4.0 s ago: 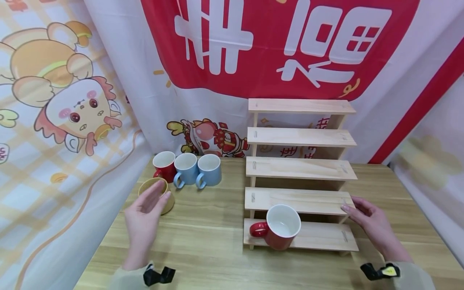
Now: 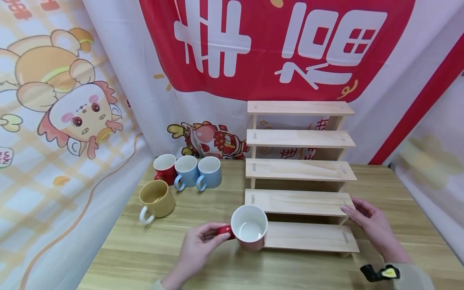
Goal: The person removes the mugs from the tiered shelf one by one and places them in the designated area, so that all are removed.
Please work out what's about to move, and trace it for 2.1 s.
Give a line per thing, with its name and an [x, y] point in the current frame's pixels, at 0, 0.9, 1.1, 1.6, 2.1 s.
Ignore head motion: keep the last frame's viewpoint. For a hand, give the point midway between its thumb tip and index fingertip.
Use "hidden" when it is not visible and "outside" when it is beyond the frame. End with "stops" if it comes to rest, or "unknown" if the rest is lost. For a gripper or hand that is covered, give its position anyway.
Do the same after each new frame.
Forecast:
red mug with white interior: [249, 227] [192, 198] [188, 200] [180, 205] [182, 202]
left hand: [226, 230] [173, 209] [171, 210] [167, 213] [171, 211]

